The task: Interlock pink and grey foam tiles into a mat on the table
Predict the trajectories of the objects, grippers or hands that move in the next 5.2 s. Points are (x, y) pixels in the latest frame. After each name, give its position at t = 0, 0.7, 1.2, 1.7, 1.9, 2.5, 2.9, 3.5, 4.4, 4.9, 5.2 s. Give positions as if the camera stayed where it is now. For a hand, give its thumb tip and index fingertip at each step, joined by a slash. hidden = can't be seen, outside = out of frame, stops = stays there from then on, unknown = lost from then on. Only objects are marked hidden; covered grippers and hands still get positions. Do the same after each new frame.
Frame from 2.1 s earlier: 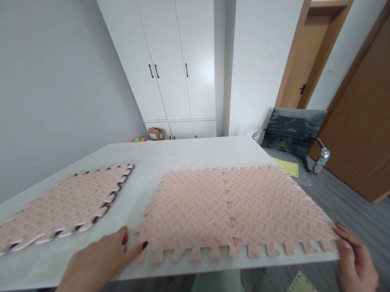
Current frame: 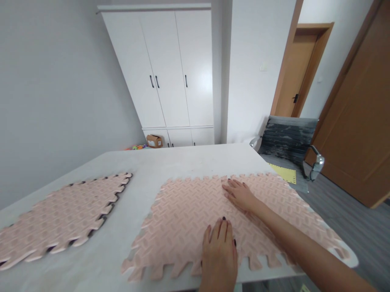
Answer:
pink foam tile: (68, 213) (68, 213) (68, 213) (68, 213) (68, 213) hidden hidden (248, 160) (243, 160) stops
right hand: (225, 194)/(223, 186) (227, 186)/(223, 180) (225, 189)/(224, 180) (224, 195)/(224, 180) unknown

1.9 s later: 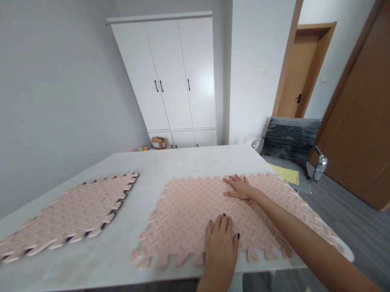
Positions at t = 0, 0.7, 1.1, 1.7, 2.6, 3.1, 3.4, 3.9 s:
pink foam tile: (77, 210) hidden hidden (248, 160) (243, 161) stops

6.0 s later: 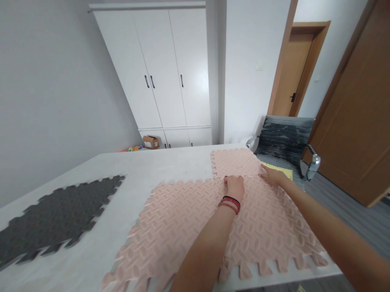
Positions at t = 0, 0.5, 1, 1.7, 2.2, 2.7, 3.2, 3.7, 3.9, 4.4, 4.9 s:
dark grey foam tile: (61, 214) (61, 214) (49, 219) (183, 151) (191, 167) stops
left hand: (244, 187)/(240, 180) (150, 192)/(145, 190) (80, 230)/(67, 243) (156, 175)/(154, 172) (163, 182)/(160, 178) (163, 183)/(161, 178) (162, 183)/(160, 179) (169, 185)/(167, 180) (175, 188)/(175, 183) (177, 190)/(176, 184) (191, 190)/(190, 184)

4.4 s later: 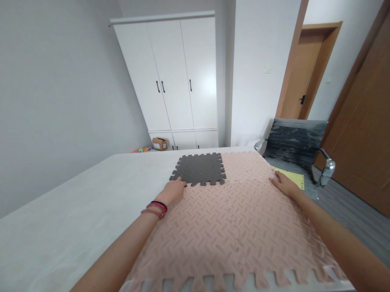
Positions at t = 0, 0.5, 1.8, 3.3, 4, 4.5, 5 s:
left hand: (188, 191)/(187, 185) (202, 191)/(200, 185) (222, 180)/(221, 174) (221, 165)/(219, 162) (221, 160)/(219, 158) stops

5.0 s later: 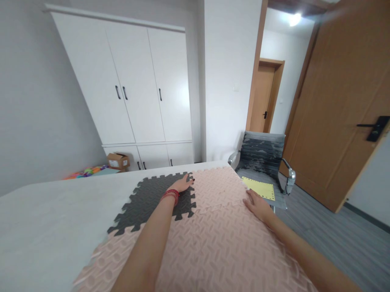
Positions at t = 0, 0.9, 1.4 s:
left hand: (194, 183)/(191, 179) outside outside
right hand: (245, 199)/(247, 191) (270, 234)/(263, 221) outside

